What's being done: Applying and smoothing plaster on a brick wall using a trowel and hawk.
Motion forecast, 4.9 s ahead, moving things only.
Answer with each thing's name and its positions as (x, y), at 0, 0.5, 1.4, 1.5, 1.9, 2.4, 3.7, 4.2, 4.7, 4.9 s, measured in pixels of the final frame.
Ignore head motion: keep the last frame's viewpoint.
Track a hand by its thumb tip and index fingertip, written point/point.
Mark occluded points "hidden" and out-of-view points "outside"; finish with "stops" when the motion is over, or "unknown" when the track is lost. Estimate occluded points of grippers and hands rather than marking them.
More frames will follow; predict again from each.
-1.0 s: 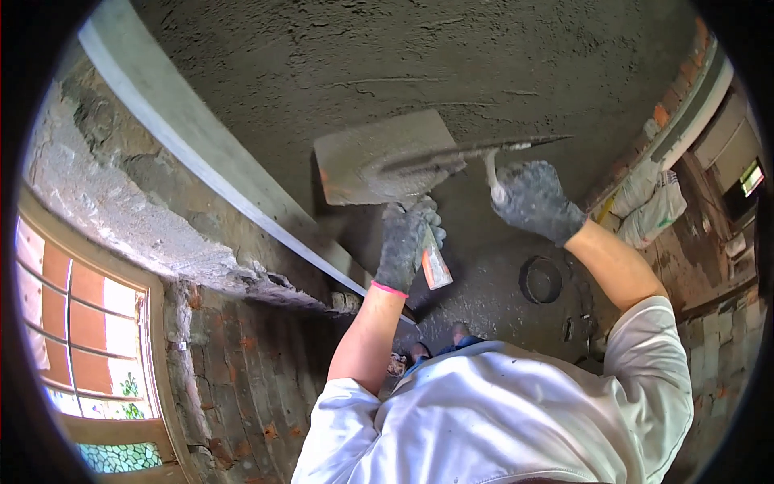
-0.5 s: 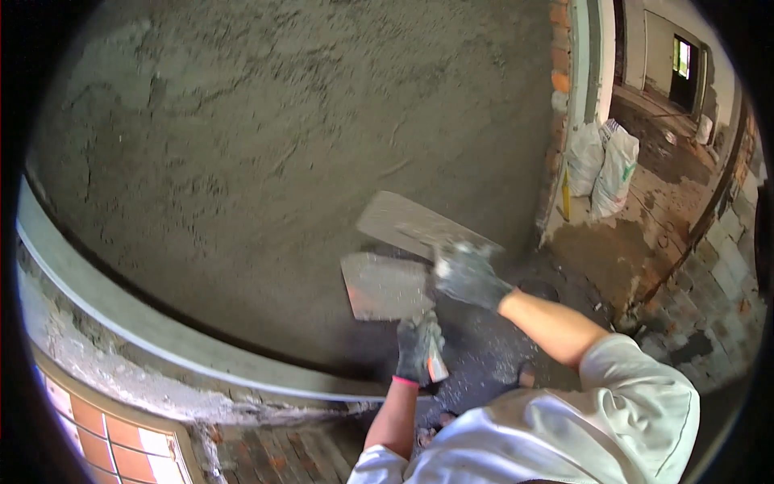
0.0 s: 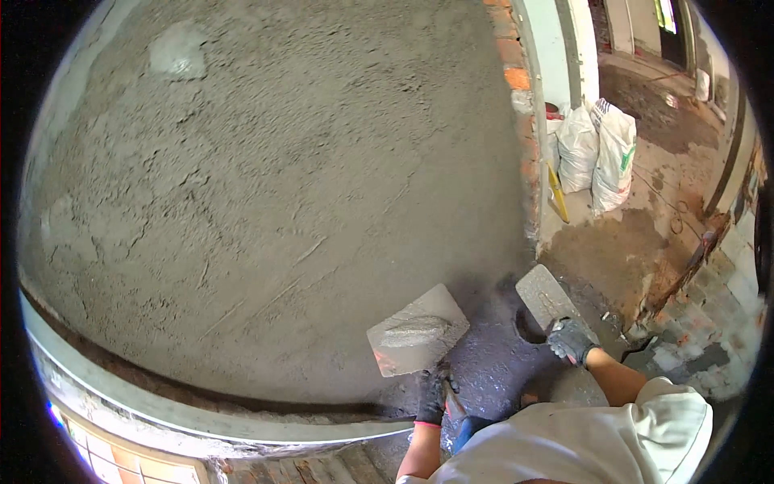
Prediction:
square plastering hawk: (417, 332) (449, 262) (479, 176) (475, 175) (471, 174) (466, 181) (446, 180) (418, 170) (411, 127) (452, 147)
rectangular steel trowel: (554, 307) (552, 215) (408, 60) (403, 50) (415, 50) (409, 25) (477, 90) (504, 117) (525, 182) (536, 155)
left hand: (446, 368)/(449, 367) (463, 303)/(470, 301) (516, 200)/(518, 201) (512, 196)/(514, 198) (504, 191)/(509, 194) (492, 202)/(505, 201) (495, 206)/(492, 210) (469, 205)/(467, 206) (461, 187)/(459, 183) (505, 199)/(502, 196)
right hand: (549, 346)/(552, 351) (560, 259)/(564, 257) (434, 72)/(427, 65) (430, 62)/(423, 57) (439, 64)/(426, 51) (431, 47)/(420, 35) (515, 103)/(495, 99) (532, 132)/(516, 131) (537, 208)/(516, 202) (545, 186)/(530, 171)

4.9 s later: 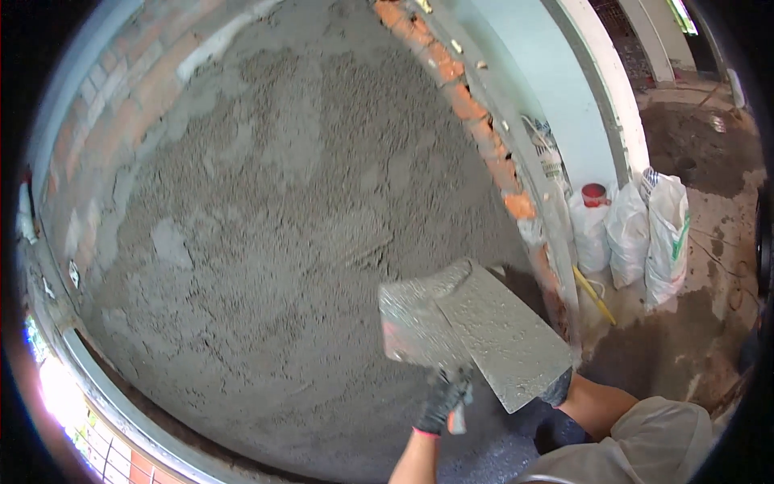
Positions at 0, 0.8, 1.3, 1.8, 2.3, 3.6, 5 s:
square plastering hawk: (418, 321) (365, 409) (372, 394) (359, 400) (380, 379) (397, 362) (364, 422)
rectangular steel trowel: (503, 336) (370, 42) (419, 100) (351, 41) (381, 45) (473, 346) (328, 86)
left hand: (469, 377)/(469, 371) (416, 425)/(417, 420) (411, 425)/(413, 415) (410, 424)/(414, 414) (418, 418)/(427, 407) (444, 387)/(440, 386) (402, 460)/(398, 448)
right hand: (503, 377)/(492, 357) (370, 34)/(378, 29) (424, 90)/(425, 88) (342, 37)/(345, 33) (381, 38)/(379, 35) (500, 363)/(485, 355) (335, 89)/(337, 80)

